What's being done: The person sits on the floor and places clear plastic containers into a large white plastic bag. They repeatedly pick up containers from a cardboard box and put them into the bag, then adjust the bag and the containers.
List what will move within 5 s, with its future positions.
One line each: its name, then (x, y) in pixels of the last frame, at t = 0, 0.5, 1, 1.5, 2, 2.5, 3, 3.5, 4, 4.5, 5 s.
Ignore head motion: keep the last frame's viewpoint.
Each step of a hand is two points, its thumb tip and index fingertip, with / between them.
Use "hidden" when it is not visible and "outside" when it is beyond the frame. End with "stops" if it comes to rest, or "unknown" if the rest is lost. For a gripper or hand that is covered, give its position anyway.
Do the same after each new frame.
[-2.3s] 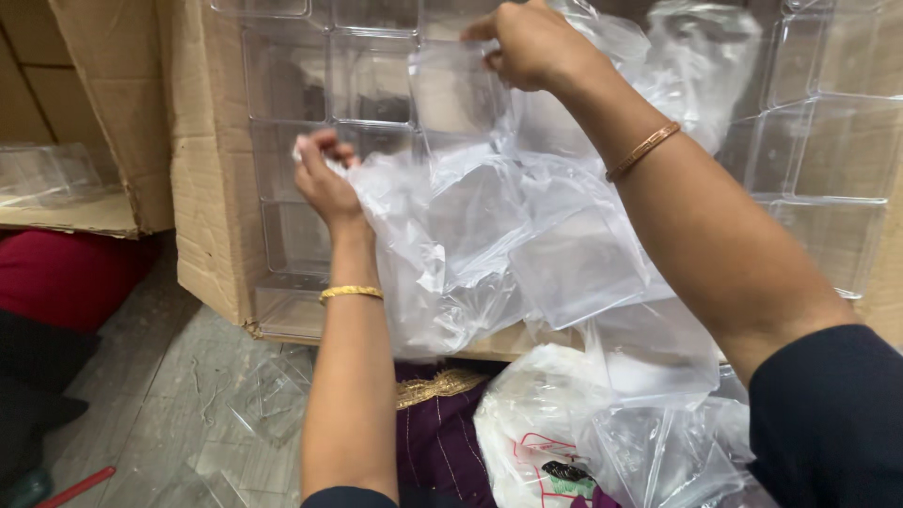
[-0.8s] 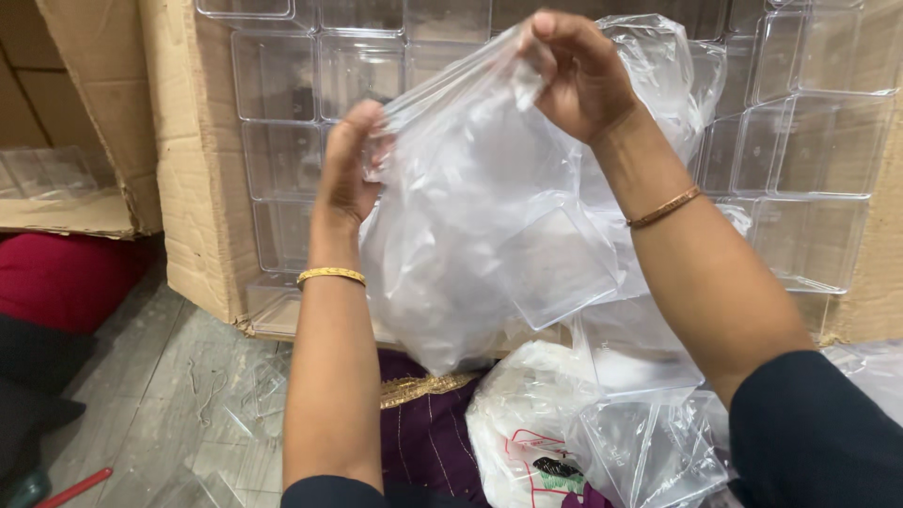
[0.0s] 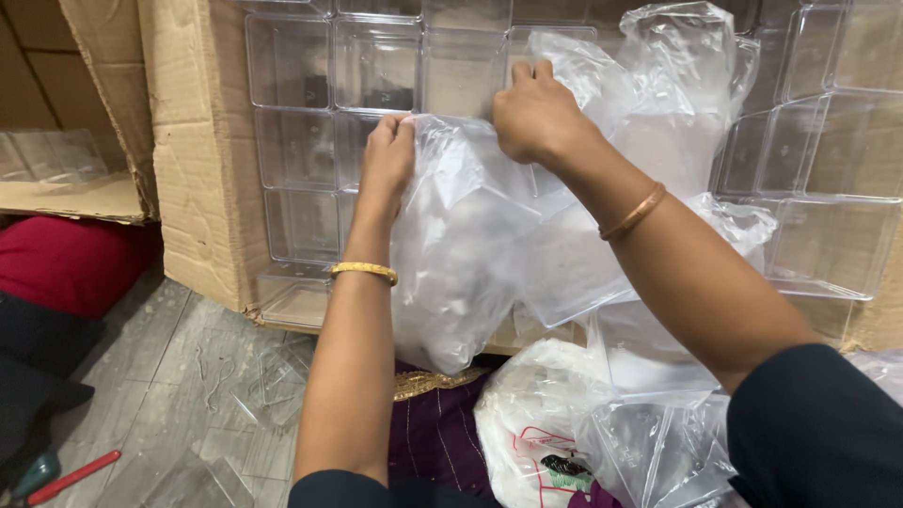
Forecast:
clear plastic container: (463, 78) (413, 132) (431, 116) (439, 157) (476, 185) (472, 172) stops
thin clear plastic bag: (451, 240) (417, 217) (443, 167) (439, 166) (469, 176) (468, 183) stops
thin clear plastic bag: hidden hidden hidden hidden hidden (343, 174) (376, 159) (385, 129) (377, 119) (389, 111) (462, 123)
left hand: (406, 115)/(414, 123) (337, 84)/(355, 74) (376, 76)/(376, 62) (416, 32)/(410, 58) outside (414, 58)/(407, 13) outside (359, 14)/outside (382, 38)/(372, 45) (327, 24)/(358, 39) (407, 14)/(390, 27)
right hand: (517, 128)/(509, 122) (464, 64)/(436, 41) (450, 41)/(459, 42) (445, 61)/(422, 103) (469, 134)/(467, 141) (505, 7)/(496, 23) (449, 68)/(438, 23) (405, 105)/(413, 79) (427, 65)/(419, 68) (462, 69)/(465, 96) (528, 7)/outside

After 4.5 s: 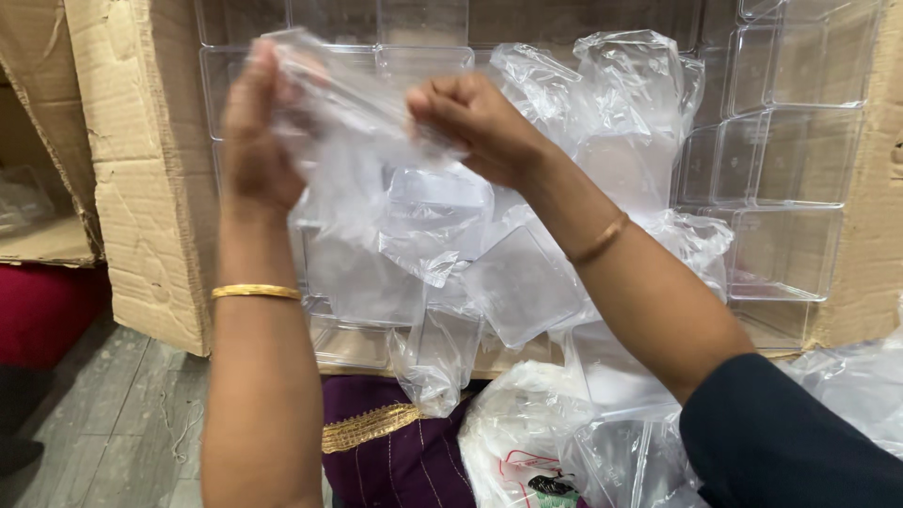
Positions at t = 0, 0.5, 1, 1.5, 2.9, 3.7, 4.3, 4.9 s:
thin clear plastic bag: (353, 141) (428, 147) (416, 127) (425, 155) (452, 129) (511, 246) (533, 404) (533, 404)
thin clear plastic bag: hidden (271, 201) (271, 201) (271, 201) (271, 201) (334, 114) (415, 105) (517, 23)
left hand: (282, 58)/(316, 71) (365, 41)/(350, 55) (346, 16)/(358, 44) (347, 48)/(362, 57) (377, 32)/(377, 56) (359, 31)/(392, 31) (373, 32)/(388, 69) outside
right hand: (423, 98)/(429, 123) (486, 31)/(488, 21) (480, 9)/(470, 13) (462, 51)/(459, 66) (496, 17)/(458, 49) (484, 31)/(476, 46) (461, 24)/(458, 41) unknown

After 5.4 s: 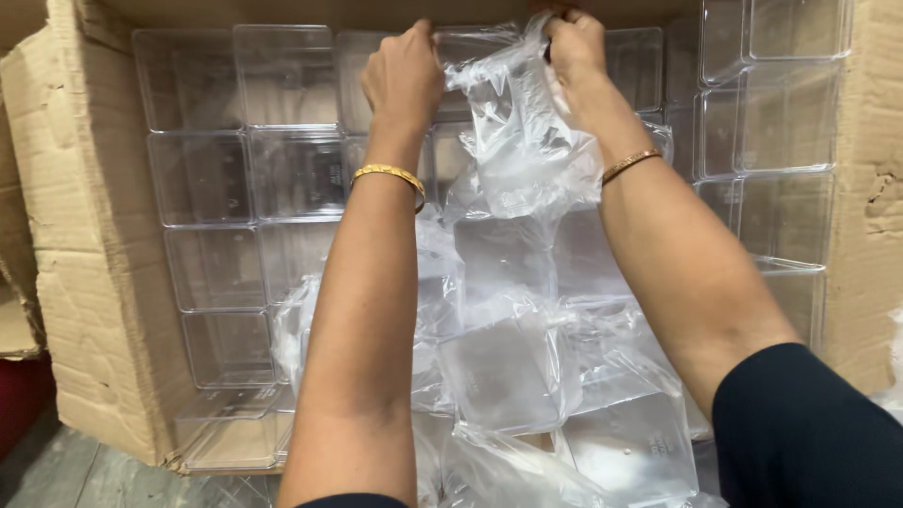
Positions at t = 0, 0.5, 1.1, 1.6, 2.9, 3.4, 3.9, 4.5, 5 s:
clear plastic container: (435, 275) (435, 275) (435, 275) (435, 275) (435, 275) (435, 275) (435, 275) (435, 275) (375, 287)
thin clear plastic bag: (408, 305) (408, 305) (408, 305) (408, 305) (408, 305) (408, 305) (408, 305) (408, 305) (377, 287)
thin clear plastic bag: (519, 120) (519, 127) (477, 151) (401, 147) (494, 199) hidden hidden (745, 323) (674, 305)
clear plastic container: (487, 71) (479, 73) (470, 75) (394, 87) (475, 139) (509, 253) (527, 312) (695, 296) (659, 288)
left hand: (434, 26)/(429, 25) (416, 43)/(414, 53) (407, 57)/(406, 56) (331, 56)/(331, 19) (389, 66)/(397, 87) (409, 84)/(434, 83) (414, 139)/(414, 126) (414, 197)/(395, 165) (514, 166)/(510, 140)
right hand: (537, 6)/outside (515, 53)/(505, 37) (519, 77)/(504, 42) (455, 72)/(431, 45) (550, 62)/(532, 53) (578, 117)/(560, 113) (695, 125)/(662, 141) (668, 134)/(664, 125) (552, 183)/(550, 166)

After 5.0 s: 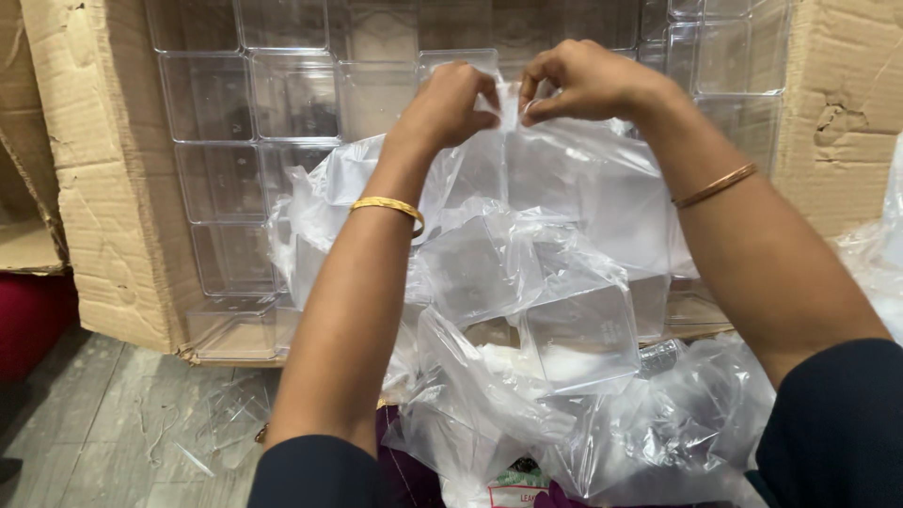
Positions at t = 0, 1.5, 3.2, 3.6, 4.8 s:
clear plastic container: (364, 198) (421, 107) (431, 271) (474, 292) hidden
thin clear plastic bag: (364, 190) (450, 107) (439, 257) (488, 272) hidden
clear container in clear bag: (480, 268) (480, 268) (515, 264) (568, 286) hidden
clear container in clear bag: hidden (425, 356) (463, 441) stops
thin clear plastic bag: (614, 190) (606, 221) hidden hidden hidden
clear plastic container: (628, 219) (610, 238) (576, 240) (602, 257) hidden
clear container in clear bag: (477, 169) (538, 164) hidden hidden hidden
left hand: (499, 104)/(496, 79) (445, 218)/(426, 214) (479, 62)/(472, 43) (532, 83)/(546, 61) (487, 257)/(483, 223)
right hand: (533, 119)/(533, 104) (546, 95)/(557, 94) (468, 128)/(466, 120) (532, 143)/(523, 131) outside

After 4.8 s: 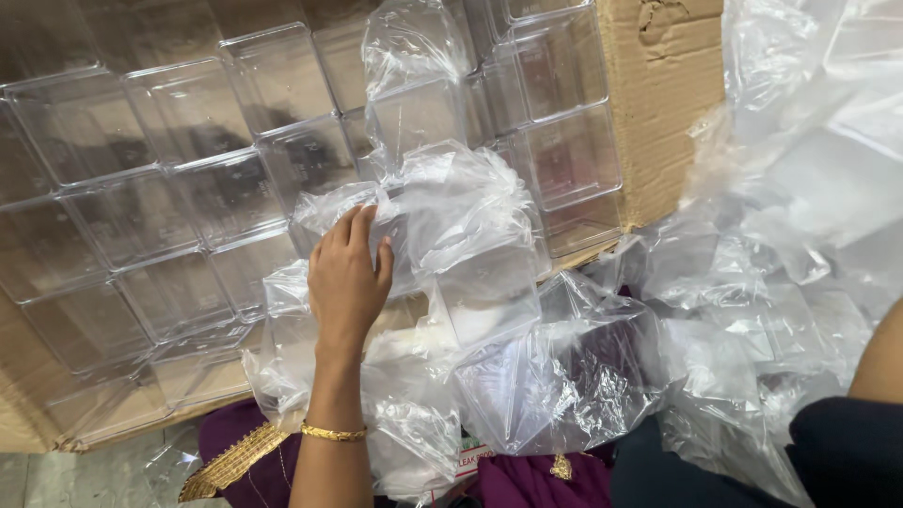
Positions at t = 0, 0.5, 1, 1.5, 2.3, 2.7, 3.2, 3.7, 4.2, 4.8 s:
clear container in clear bag: (487, 286) (487, 286) (487, 286) (487, 286) (452, 284) (492, 225) (472, 227) (467, 250) (504, 228) (494, 248)
clear container in clear bag: (416, 102) (416, 102) (416, 102) (416, 102) (416, 102) (416, 102) (411, 112) (401, 213) (412, 214) (389, 197)
clear container in clear bag: (286, 346) (286, 346) (286, 346) (286, 346) (286, 346) (286, 346) (286, 346) (286, 346) (286, 346) (288, 313)
clear container in clear bag: (409, 430) (409, 430) (409, 430) (409, 430) (409, 430) (409, 430) (409, 430) (409, 430) (403, 417) (351, 373)
left hand: (383, 240)/(368, 207) (382, 241)/(367, 208) (385, 241)/(370, 208) (323, 221)/(306, 196) (374, 229)/(371, 215) (327, 183)/(323, 180) (319, 174)/(314, 166) (383, 152)/(357, 121) (403, 422)/(393, 407) (308, 277)/(266, 243)
right hand: (829, 61)/(821, 70) (815, 81)/(825, 73) outside/(734, 2) (573, 132)/(570, 115) (449, 192)/(445, 169) (471, 103)/(475, 95) (431, 91)/(431, 85) (396, 178)/(380, 147) (450, 123)/(443, 107) (405, 229)/(396, 222)

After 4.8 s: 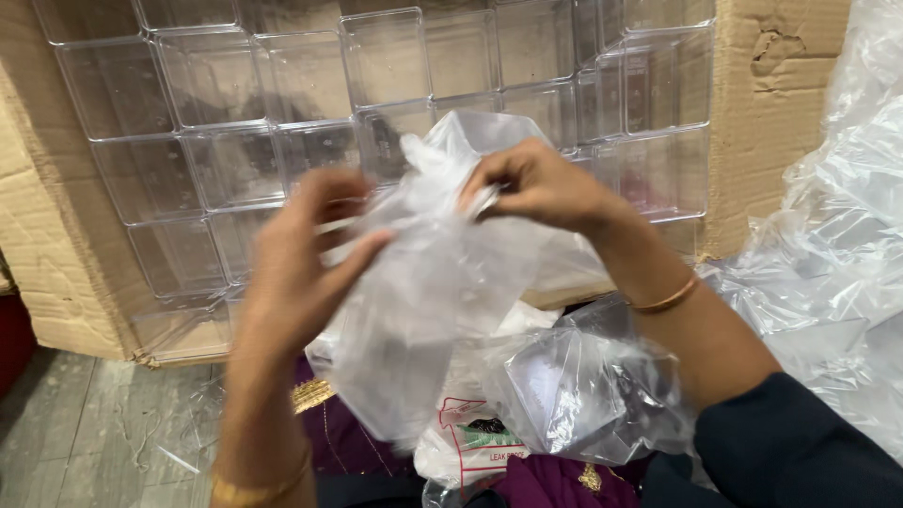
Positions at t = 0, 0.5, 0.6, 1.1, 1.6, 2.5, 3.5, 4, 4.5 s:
clear container in clear bag: (557, 254) (568, 239) (560, 249) (564, 257) (568, 229) hidden hidden hidden hidden
clear container in clear bag: (578, 388) (578, 388) (578, 388) (578, 388) (583, 391) (586, 332) (599, 329) (634, 325) hidden
clear container in clear bag: (480, 183) (468, 200) (468, 209) (494, 251) (503, 183) (517, 133) (540, 262) (619, 192) hidden
clear container in clear bag: (353, 274) (357, 261) (355, 246) (358, 225) (353, 227) (398, 177) (426, 179) (529, 170) hidden
clear container in clear bag: (402, 346) (451, 355) (449, 364) (446, 362) (440, 367) (482, 351) (497, 357) (536, 357) hidden
left hand: (382, 247)/(350, 208) (308, 286)/(300, 280) (347, 244)/(333, 220) (491, 199)/(476, 156) (477, 169)/(457, 154) (577, 213)/(570, 170) (619, 198)/(631, 163) (598, 116)/(605, 67) (423, 131)/(407, 95)
right hand: (475, 219)/(468, 211) (491, 188)/(484, 179) (473, 190)/(467, 182) (478, 186)/(473, 154) (677, 372)/(677, 350) (557, 204)/(563, 185) (602, 206)/(605, 192) (722, 210)/(716, 206) (900, 170)/outside

